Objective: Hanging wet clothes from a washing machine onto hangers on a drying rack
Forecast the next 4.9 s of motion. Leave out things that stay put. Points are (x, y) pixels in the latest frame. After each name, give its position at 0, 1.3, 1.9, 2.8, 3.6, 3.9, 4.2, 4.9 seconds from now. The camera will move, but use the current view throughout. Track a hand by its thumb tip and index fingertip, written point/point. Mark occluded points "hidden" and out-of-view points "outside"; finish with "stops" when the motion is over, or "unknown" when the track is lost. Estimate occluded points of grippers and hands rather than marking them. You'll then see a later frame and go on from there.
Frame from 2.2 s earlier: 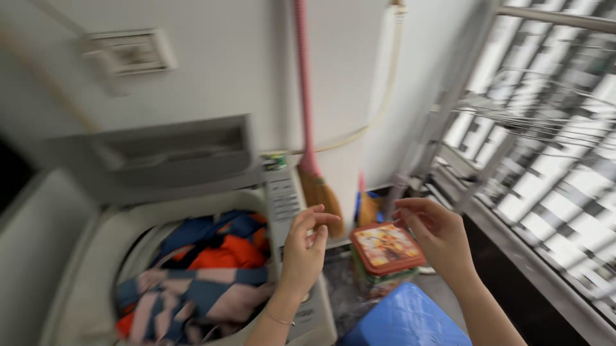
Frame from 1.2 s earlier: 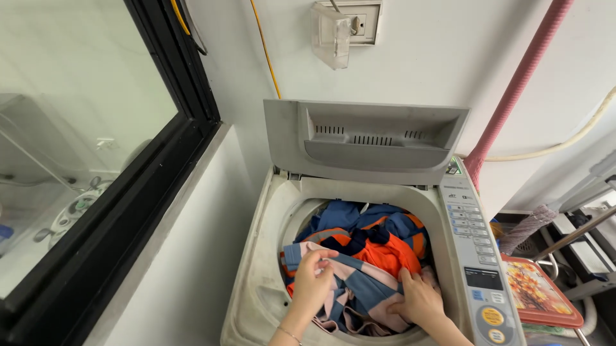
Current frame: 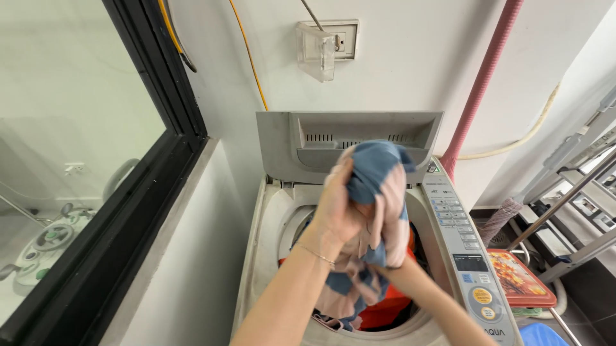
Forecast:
pink and blue striped shirt: (366, 226) outside outside outside outside outside outside outside
left hand: (352, 158)/(361, 149) outside unknown
right hand: (370, 262)/(370, 258) outside outside outside unknown

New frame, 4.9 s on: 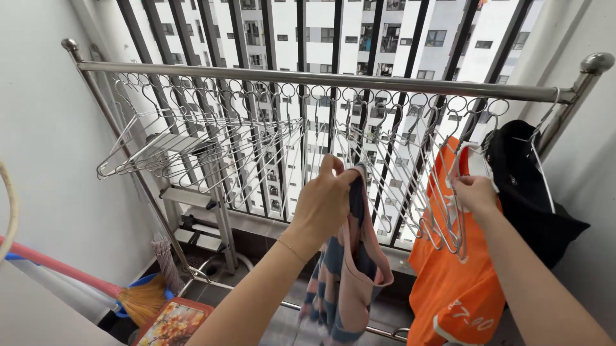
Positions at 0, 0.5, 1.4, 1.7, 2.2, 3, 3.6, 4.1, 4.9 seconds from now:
pink and blue striped shirt: (348, 264) (349, 270) outside outside outside outside outside outside outside
metal wire hanger: (457, 202) (462, 201) outside outside outside (266, 344) outside outside (473, 319)
left hand: (344, 191)/(354, 181) (335, 198)/(347, 186) (257, 281)/(268, 257) (230, 290)/(239, 270) (204, 301)/(215, 281) outside outside outside (405, 311)/(402, 282)
right hand: (450, 182)/(457, 178) (452, 192)/(459, 178) (482, 337)/(483, 310) outside outside/(346, 320) (311, 327)/outside outside (358, 320)/(358, 319) outside

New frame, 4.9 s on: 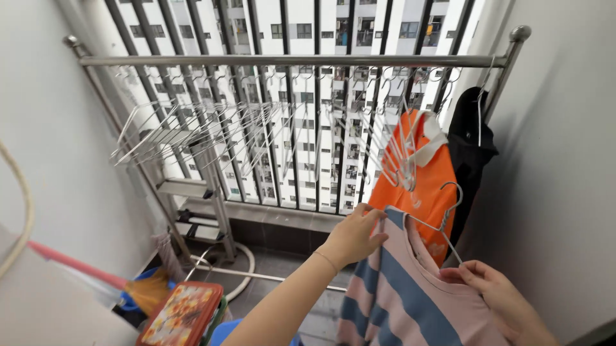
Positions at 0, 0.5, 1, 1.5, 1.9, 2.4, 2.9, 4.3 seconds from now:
pink and blue striped shirt: (419, 293) (448, 250) (430, 249) (432, 223) (418, 203) (410, 209) (419, 205) (419, 205)
metal wire hanger: (439, 238) (453, 178) (435, 178) (429, 137) (423, 123) (420, 125) hidden hidden
left hand: (386, 236)/(383, 217) (424, 167)/(427, 166) (431, 169)/(443, 160) (424, 173)/(435, 169) (417, 174)/(426, 173) (411, 171)/(426, 166) (290, 189)/(304, 178) unknown
right hand: (459, 267)/(460, 278) (479, 198)/(467, 207) (461, 204)/(450, 208) (455, 155)/(449, 162) (433, 141)/(431, 146) (437, 138)/(432, 131) (345, 161)/(338, 158) outside

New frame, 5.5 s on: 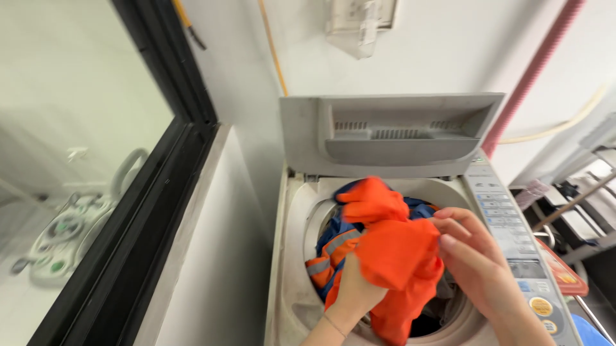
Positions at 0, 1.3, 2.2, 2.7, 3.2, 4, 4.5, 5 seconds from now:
orange polo shirt with navy collar: (395, 255) outside outside outside outside outside outside outside
right hand: (447, 239)/(439, 220) outside outside outside outside outside unknown

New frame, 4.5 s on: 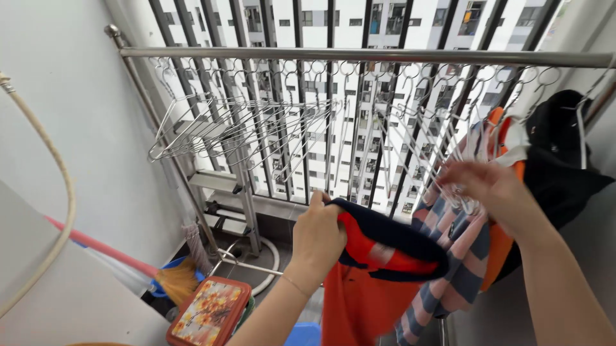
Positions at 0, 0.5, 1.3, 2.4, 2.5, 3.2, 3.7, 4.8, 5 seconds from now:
orange polo shirt with navy collar: (375, 279) (341, 248) (357, 269) (269, 334) (268, 336) outside outside (370, 313) (410, 325)
metal wire hanger: (476, 163) (482, 161) (507, 199) (336, 308) (326, 302) (310, 310) (238, 289) (406, 246) (442, 268)
left hand: (335, 223)/(337, 227) (336, 181)/(343, 175) (337, 203)/(341, 194) (237, 259)/(238, 256) (239, 261)/(244, 259) (227, 293)/(239, 301) (133, 294)/(152, 298) (206, 270)/(207, 270) (279, 271)/(280, 270)
right hand: (452, 172)/(439, 175) (473, 157)/(476, 161) (506, 212)/(500, 201) (379, 326)/(363, 344) (365, 320)/(349, 342) (352, 295)/(326, 331) (323, 328)/(305, 310) (450, 267)/(452, 264) (488, 298)/(489, 298)

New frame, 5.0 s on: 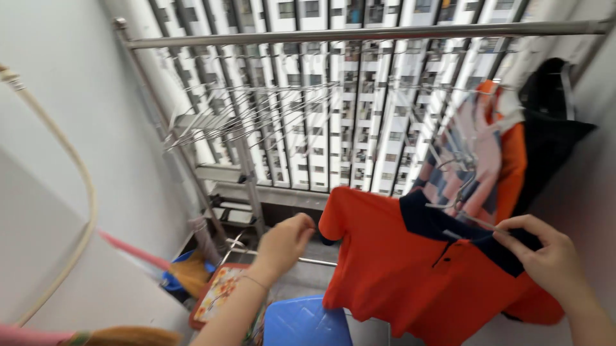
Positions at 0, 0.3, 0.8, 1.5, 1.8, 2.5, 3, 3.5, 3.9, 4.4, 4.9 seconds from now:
orange polo shirt with navy collar: (428, 269) (484, 297) (505, 264) (499, 196) (481, 172) (481, 158) (494, 173) hidden hidden hidden hidden
metal wire hanger: (456, 213) (494, 232) (519, 204) (518, 124) (497, 98) (490, 88) (511, 99) hidden hidden hidden hidden
left hand: (312, 231)/(311, 231) (410, 219)/(409, 214) (475, 177)/(474, 172) (475, 134)/(475, 115) (469, 141)/(465, 140) (468, 127)/(462, 122) (344, 176)/(343, 172) outside outside unknown
right hand: (496, 234)/(497, 234) (535, 269)/(536, 271) (532, 242)/(533, 242) (533, 163)/(532, 163) (495, 127)/(495, 124) (486, 114)/(489, 97) (397, 145)/(396, 118) (261, 303)/(241, 279) outside outside outside

